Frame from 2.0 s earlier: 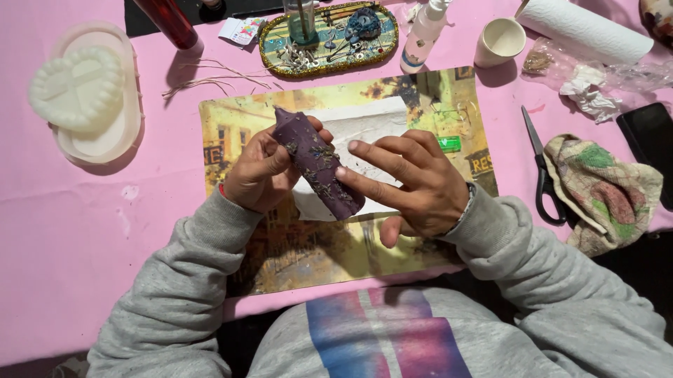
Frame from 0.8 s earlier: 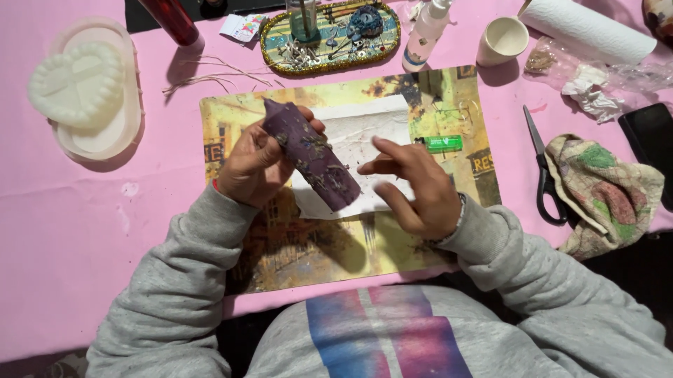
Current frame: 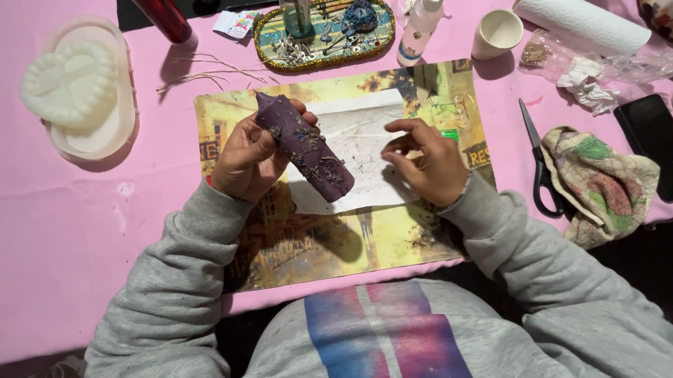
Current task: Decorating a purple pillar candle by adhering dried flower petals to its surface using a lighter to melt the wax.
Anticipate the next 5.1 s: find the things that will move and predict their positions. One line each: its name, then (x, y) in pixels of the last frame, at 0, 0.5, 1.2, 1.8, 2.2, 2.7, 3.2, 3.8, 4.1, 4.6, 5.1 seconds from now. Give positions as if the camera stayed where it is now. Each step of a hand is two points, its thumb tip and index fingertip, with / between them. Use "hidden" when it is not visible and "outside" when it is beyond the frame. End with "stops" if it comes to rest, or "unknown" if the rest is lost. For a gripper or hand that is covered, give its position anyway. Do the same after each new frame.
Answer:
purple pillar candle: (305, 148) (307, 149) (314, 155) (315, 154) (315, 154) (316, 155) (316, 156) (315, 155) (314, 155) (310, 151) (335, 154)
left hand: (268, 135)/(295, 106) (271, 136)/(299, 107) (282, 143)/(310, 115) (286, 141)/(310, 115) (282, 139)/(308, 114) (283, 141)/(309, 114) (283, 142)/(310, 115) (280, 140)/(308, 114) (281, 140)/(308, 113) (275, 138)/(302, 110) (345, 161)/(350, 134)
right hand: (387, 155)/(387, 130) (388, 181)/(385, 169) (344, 190)/(359, 172) (361, 186)/(354, 170) (379, 189)/(361, 170) (371, 193)/(355, 175) (374, 201)/(366, 176) (386, 189)/(377, 152) (376, 198)/(371, 170) (384, 200)/(381, 170) (388, 169)/(384, 143)

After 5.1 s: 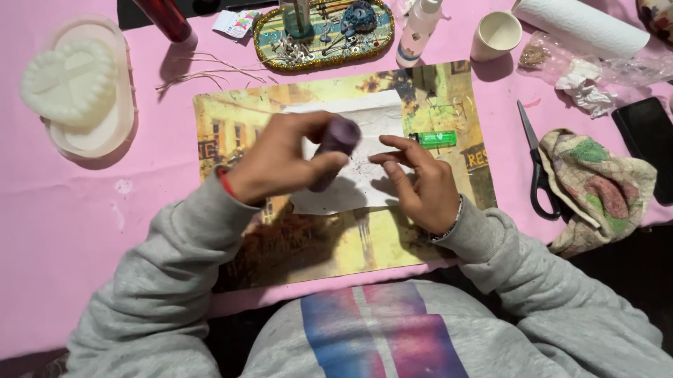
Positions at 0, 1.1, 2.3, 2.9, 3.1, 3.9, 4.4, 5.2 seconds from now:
purple pillar candle: (333, 152) (364, 155) (358, 156) (354, 156) (354, 156) (361, 161) (362, 157) (358, 167)
left hand: (343, 160)/(348, 132) (327, 152)/(326, 136) (343, 176)/(341, 148) (330, 163)/(325, 159) (331, 172)/(333, 150) (369, 228)/(348, 170) (367, 217)/(345, 162) (336, 172)/(332, 153)
right hand: (386, 168)/(382, 142) (397, 178)/(391, 162) (380, 171)/(369, 153) (370, 164)/(371, 150) (376, 164)/(368, 145) (361, 237)/(362, 166) (359, 225)/(362, 160) (375, 178)/(372, 147)

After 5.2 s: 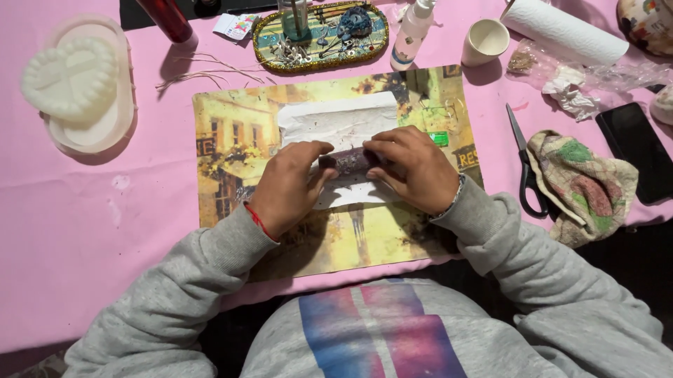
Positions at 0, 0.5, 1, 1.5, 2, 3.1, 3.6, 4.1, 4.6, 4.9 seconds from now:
purple pillar candle: (353, 164) (358, 147) (358, 183) (358, 176) (356, 166) (358, 161) (361, 127) (320, 133) (315, 136) (312, 136)
white paper towel sheet: (342, 142) (346, 129) (341, 147) (342, 146) (340, 144) (334, 132) stops
left hand: (332, 169)/(328, 150) (321, 199)/(304, 130) (318, 213)/(299, 137) (319, 212)/(299, 137) (319, 213)/(298, 138) (313, 204)/(296, 125) (361, 159)/(362, 89) (318, 136)/(322, 103) (298, 121)/(305, 110) (298, 120)/(304, 113)
right hand: (371, 174)/(367, 144) (374, 161)/(369, 133) (374, 197)/(372, 167) (373, 189)/(368, 158) (373, 171)/(365, 140) (373, 137)/(371, 164) (339, 136)/(355, 127) (364, 135)/(380, 125) (359, 182)/(363, 175) (362, 174)/(367, 170)

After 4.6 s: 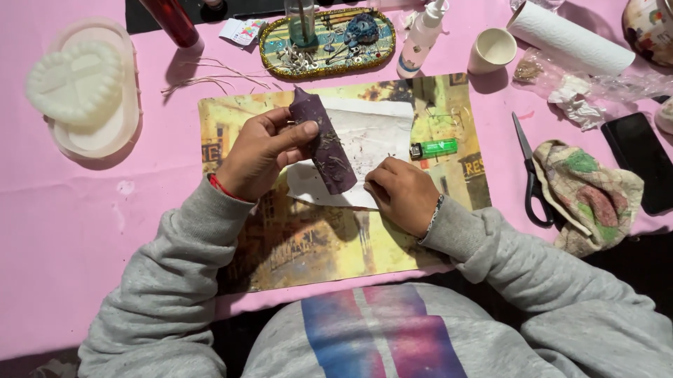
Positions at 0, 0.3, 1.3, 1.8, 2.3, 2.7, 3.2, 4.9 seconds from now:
purple pillar candle: (323, 143) (321, 142) (335, 156) (335, 158) (334, 156) (332, 154) (334, 157) hidden
left hand: (307, 128)/(313, 117) (307, 126)/(312, 119) (327, 141)/(324, 137) (329, 145)/(326, 136) (327, 142)/(325, 136) (325, 141)/(324, 133) (325, 138)/(324, 137) outside
right hand: (366, 188)/(370, 181) (369, 180)/(374, 176) (349, 169)/(353, 164) (346, 171)/(351, 151) (348, 173)/(354, 169) (347, 169)/(362, 162) (350, 170)/(356, 164) (381, 160)/(373, 153)

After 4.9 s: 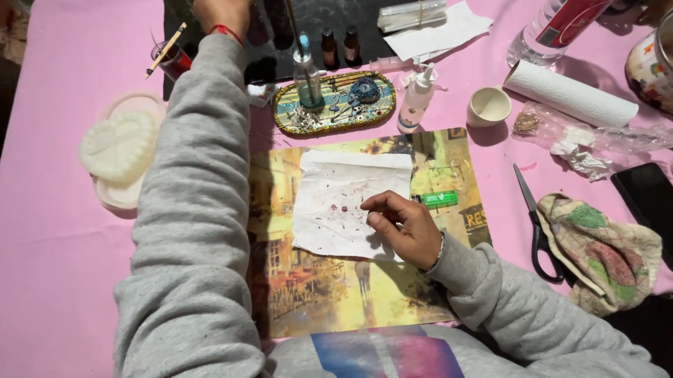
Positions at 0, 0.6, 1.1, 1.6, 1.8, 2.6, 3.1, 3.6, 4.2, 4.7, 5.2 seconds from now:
left hand: outside (254, 4)/outside (250, 7)/(241, 4) unknown
right hand: (372, 216)/(366, 208) (371, 219)/(368, 205) (371, 216)/(368, 203) (369, 220)/(368, 211) (372, 219)/(369, 216) (358, 241)/(348, 198) (336, 258)/(336, 207) (353, 241)/(345, 197) (376, 276)/(374, 243) (394, 241)/(395, 236) (386, 220)/(389, 211)

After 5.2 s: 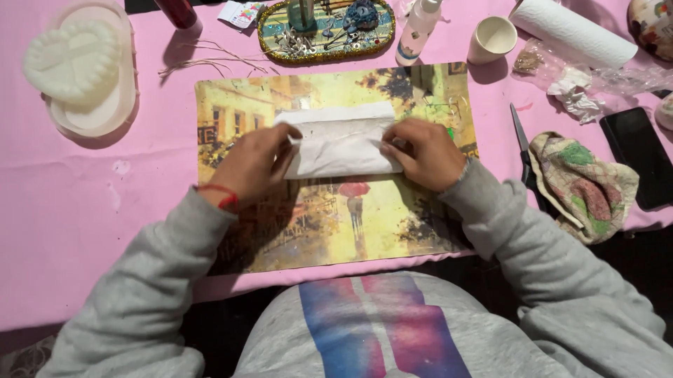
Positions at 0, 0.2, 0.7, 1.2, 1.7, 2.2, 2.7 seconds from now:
white paper towel sheet: (339, 142) (339, 136) (335, 152) (332, 148) (338, 138) (493, 27) hidden
left hand: (297, 153)/(295, 141) (303, 139)/(294, 117) (293, 163)/(293, 152) (282, 158)/(288, 150) (335, 117)/(322, 102) (345, 161)/(336, 149) (328, 150)/(321, 136)
right hand: (383, 151)/(387, 141) (372, 136)/(380, 107) (385, 150)/(378, 140) (380, 152)/(373, 142) (345, 127)/(340, 106) (492, 46)/(490, 28) (475, 38)/(480, 59)

